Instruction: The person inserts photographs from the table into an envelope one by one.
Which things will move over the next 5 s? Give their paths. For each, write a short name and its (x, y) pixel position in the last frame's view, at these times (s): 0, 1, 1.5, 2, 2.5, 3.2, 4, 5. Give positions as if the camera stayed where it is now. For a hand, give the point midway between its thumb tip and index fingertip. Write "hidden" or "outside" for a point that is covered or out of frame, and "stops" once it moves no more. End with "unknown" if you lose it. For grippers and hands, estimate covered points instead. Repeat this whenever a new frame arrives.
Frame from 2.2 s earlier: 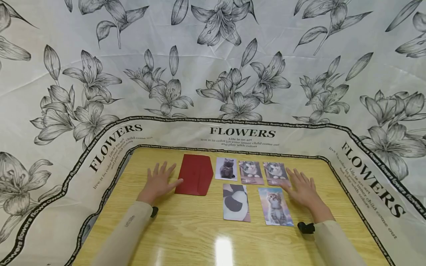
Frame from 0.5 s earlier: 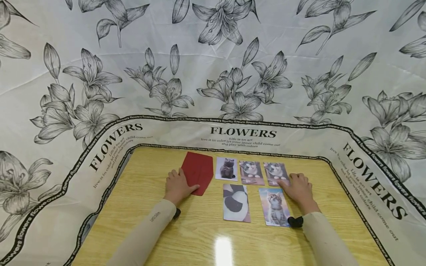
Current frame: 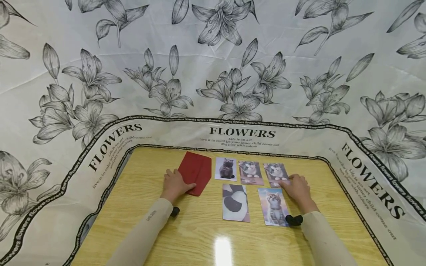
red envelope: (195, 173) (195, 169) (199, 169) (202, 171) stops
gray and white cat photo: (276, 174) (281, 172) (259, 163) (233, 166) (222, 165) (217, 164) (214, 164) (213, 163)
left hand: (192, 178) (195, 176) (198, 176) (201, 177) (203, 177) stops
right hand: (291, 179) (299, 174) (276, 169) (249, 173) (238, 170) (230, 168) (225, 168) (219, 166)

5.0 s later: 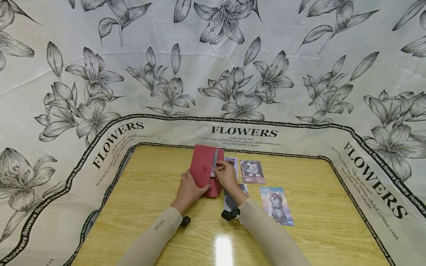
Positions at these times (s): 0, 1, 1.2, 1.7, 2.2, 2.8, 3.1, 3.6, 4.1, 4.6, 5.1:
gray and white cat photo: (215, 163) (210, 162) stops
gray and white cat photo: (252, 172) (252, 172) (252, 172) (252, 172) (252, 172) (252, 172) (252, 172) (252, 173) (253, 172) (253, 170) (247, 160)
right hand: (221, 165) (226, 166) (233, 167) (252, 169) (266, 172) (267, 178) (266, 178) (267, 176) (267, 178) (271, 173) (263, 167)

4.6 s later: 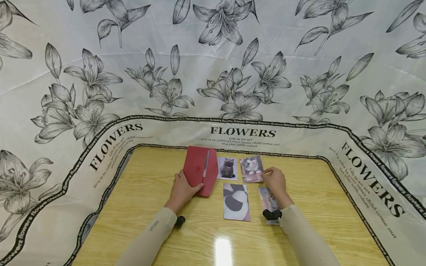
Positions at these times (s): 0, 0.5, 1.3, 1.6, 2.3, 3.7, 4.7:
gray and white cat photo: (252, 169) (246, 159) (223, 163) (218, 165) (214, 164) (211, 164) (208, 162)
right hand: (270, 173) (262, 167) (239, 171) (236, 172) (229, 171) (219, 168) (215, 165)

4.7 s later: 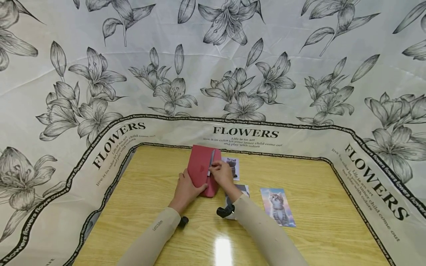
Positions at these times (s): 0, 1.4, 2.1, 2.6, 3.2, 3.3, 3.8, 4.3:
dark cat photo with white background: (232, 167) (232, 167) (231, 168) (231, 169) (231, 168) (232, 169) (233, 167) (238, 158)
right hand: (217, 165) (243, 170) (242, 173) (243, 174) (243, 173) (244, 172) (247, 170) (252, 165)

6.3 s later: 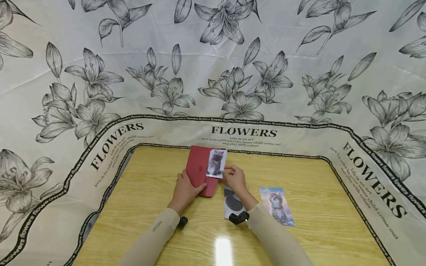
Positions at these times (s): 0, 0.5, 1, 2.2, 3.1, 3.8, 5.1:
right hand: (230, 170) (226, 169) (223, 167) (217, 166) (216, 165) (229, 171) (255, 203)

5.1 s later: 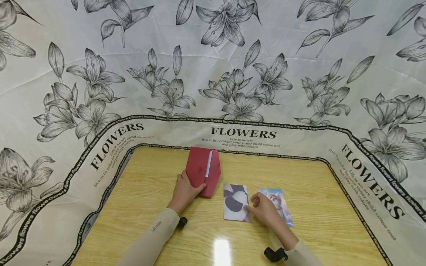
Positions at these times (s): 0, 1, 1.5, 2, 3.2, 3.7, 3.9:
black and white fur photo: (236, 202) (237, 203) (237, 202) (235, 203) (234, 175) (226, 171) (224, 171)
right hand: (254, 203) (251, 210) (251, 210) (251, 206) (249, 181) (240, 178) (238, 178)

